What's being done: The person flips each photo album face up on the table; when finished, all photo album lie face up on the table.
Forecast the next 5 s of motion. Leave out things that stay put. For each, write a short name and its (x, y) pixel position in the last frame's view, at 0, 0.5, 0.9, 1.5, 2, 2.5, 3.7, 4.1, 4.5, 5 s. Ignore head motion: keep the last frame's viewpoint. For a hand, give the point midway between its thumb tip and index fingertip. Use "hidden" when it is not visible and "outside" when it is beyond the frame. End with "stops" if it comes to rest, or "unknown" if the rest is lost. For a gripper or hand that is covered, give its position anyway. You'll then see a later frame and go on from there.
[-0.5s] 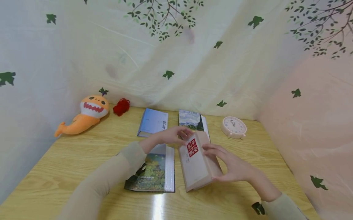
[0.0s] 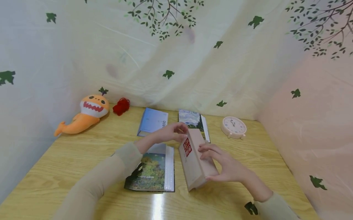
left hand: (188, 134) (185, 133) (184, 133) (185, 132) (186, 132) (191, 130) (187, 134) (185, 136) (185, 140) (186, 147)
right hand: (203, 168) (198, 169) (198, 169) (202, 166) (200, 165) (202, 165) (191, 167) (192, 171) (195, 174) (197, 175)

